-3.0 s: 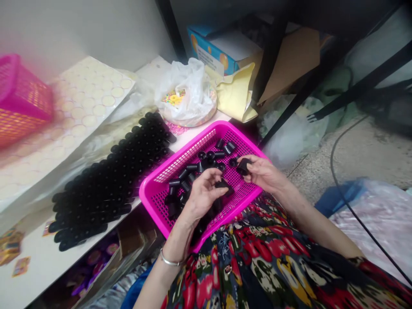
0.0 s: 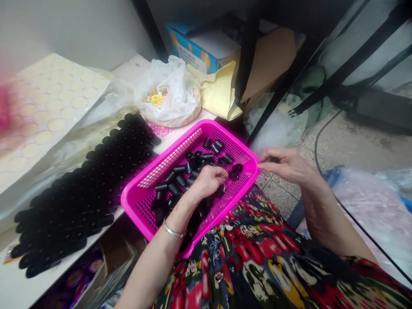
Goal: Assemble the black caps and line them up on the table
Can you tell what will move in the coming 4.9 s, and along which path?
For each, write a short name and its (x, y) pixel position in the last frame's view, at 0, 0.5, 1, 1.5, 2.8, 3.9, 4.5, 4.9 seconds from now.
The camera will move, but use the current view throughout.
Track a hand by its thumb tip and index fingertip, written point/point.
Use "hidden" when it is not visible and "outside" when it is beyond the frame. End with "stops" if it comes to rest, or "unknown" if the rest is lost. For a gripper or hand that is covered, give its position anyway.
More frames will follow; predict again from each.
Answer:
black plastic cap: hidden hidden hidden (208, 178) (199, 189) (198, 184) (177, 182) (155, 144)
left hand: (226, 181)/(229, 182) (254, 187)/(264, 186) (199, 213)/(202, 214) (205, 204)/(206, 199) (193, 189)/(198, 182) (205, 187)/(199, 175) (186, 185)/(164, 166) (154, 203)/(145, 196)
right hand: (258, 166)/(260, 167) (255, 185)/(256, 186) (250, 173)/(245, 166) (214, 181)/(208, 180) (197, 200)/(193, 190) (201, 173)/(193, 173) (172, 189)/(164, 187) (154, 150)/(155, 146)

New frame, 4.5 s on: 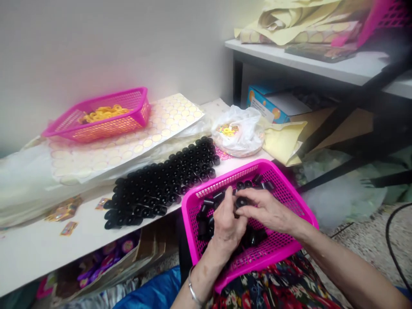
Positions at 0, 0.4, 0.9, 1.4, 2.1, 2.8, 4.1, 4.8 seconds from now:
black plastic cap: (241, 203) (224, 162) (222, 165) stops
black plastic cap: hidden hidden hidden (269, 201) (266, 214) (263, 215) (256, 219) (244, 207)
left hand: (243, 208)/(232, 184) (212, 212)/(208, 203) (218, 228)/(217, 219) (222, 230)/(221, 223) (243, 224)/(245, 218) (247, 218)/(244, 212) (247, 229)/(242, 205) (250, 224)/(240, 201)
right hand: (239, 208)/(233, 203) (222, 167)/(222, 164) (225, 166)/(226, 162) (267, 214)/(268, 209) (267, 221)/(263, 206) (263, 224)/(265, 209) (259, 226)/(255, 215) (248, 213)/(238, 200)

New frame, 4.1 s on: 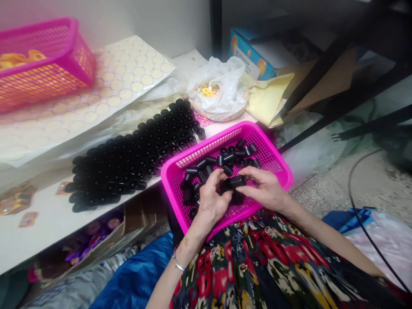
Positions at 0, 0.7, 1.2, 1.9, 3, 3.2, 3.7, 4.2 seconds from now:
black plastic cap: (238, 181) (225, 171) (206, 128) hidden hidden hidden hidden hidden
black plastic cap: hidden hidden hidden hidden hidden (226, 174) (245, 179) (240, 179)
left hand: (230, 191)/(224, 171) (232, 187)/(221, 167) (222, 188)/(224, 189) (203, 188)/(203, 185) (204, 195)/(205, 192) (212, 195)/(217, 191) (225, 198)/(230, 193) (236, 188)/(229, 178)
right hand: (240, 187)/(236, 177) (229, 176)/(219, 165) (210, 129)/(198, 123) (209, 131)/(204, 125) (217, 185)/(210, 182) (226, 181)/(221, 173) (247, 185)/(242, 173) (241, 184)/(236, 175)

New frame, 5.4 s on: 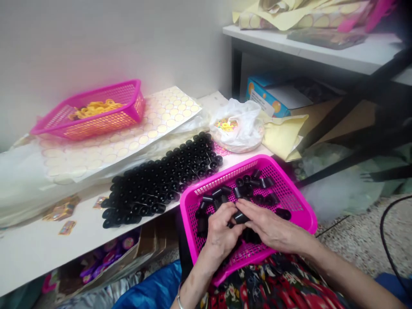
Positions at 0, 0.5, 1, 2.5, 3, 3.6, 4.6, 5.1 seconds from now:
black plastic cap: (240, 218) (236, 197) hidden hidden hidden hidden hidden hidden
left hand: (240, 223)/(243, 213) (240, 210)/(232, 195) (222, 189)/(218, 190) (204, 179)/(215, 176) (201, 180)/(211, 171) (181, 188)/(184, 178) (187, 182)/(189, 178) (192, 185)/(205, 182)
right hand: (246, 223)/(234, 205) (234, 202)/(231, 191) unknown

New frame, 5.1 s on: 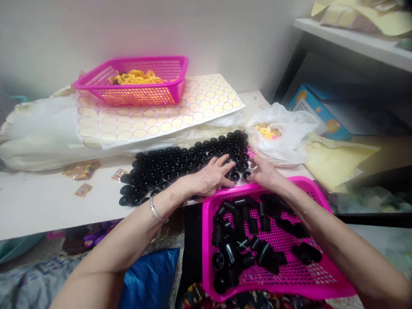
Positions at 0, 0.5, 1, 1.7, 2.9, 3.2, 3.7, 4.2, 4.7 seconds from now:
pink basket of black caps: (267, 237) (267, 237) (267, 237) (267, 237) (267, 237) (267, 237) (267, 237) (267, 237) (284, 242)
black plastic cap: hidden hidden hidden hidden (286, 237) (285, 238) (283, 241) (275, 238) (215, 227)
left hand: (220, 187)/(235, 188) (221, 186)/(228, 189) (229, 188)/(230, 185) (259, 247)/(263, 249) (281, 231)/(274, 221) (284, 236)/(276, 219) (286, 240)/(278, 226) (285, 244)/(286, 230) (221, 233)/(216, 217)
right hand: (248, 177)/(245, 165) (240, 177)/(239, 167) (258, 224)/(258, 222) (281, 242)/(277, 233) (283, 248)/(281, 225) (284, 248)/(279, 224) (279, 247)/(274, 225) (271, 246)/(274, 222) (270, 216)/(271, 203)

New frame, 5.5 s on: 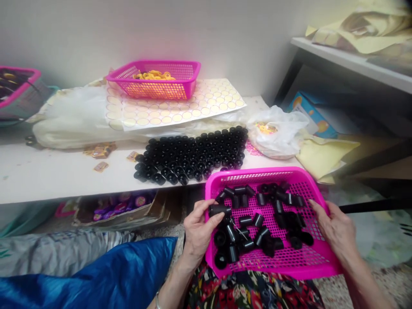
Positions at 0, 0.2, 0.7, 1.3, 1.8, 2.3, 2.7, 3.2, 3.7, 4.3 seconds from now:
pink basket of black caps: (269, 221) (273, 224) (259, 224) (262, 216) stops
black plastic cap: (218, 210) (219, 212) (210, 211) (213, 165) (213, 165) (217, 165) hidden hidden hidden hidden
black plastic cap: hidden hidden hidden hidden hidden hidden hidden hidden (235, 192) (282, 204)
left hand: (222, 215)/(216, 202) (224, 216)/(218, 203) (215, 215)/(210, 204) (215, 171)/(218, 162) (214, 169)/(219, 164) (216, 170)/(218, 170) (229, 178)/(231, 177) (217, 189)/(217, 189) (218, 203)/(222, 205) (233, 212)/(237, 209)

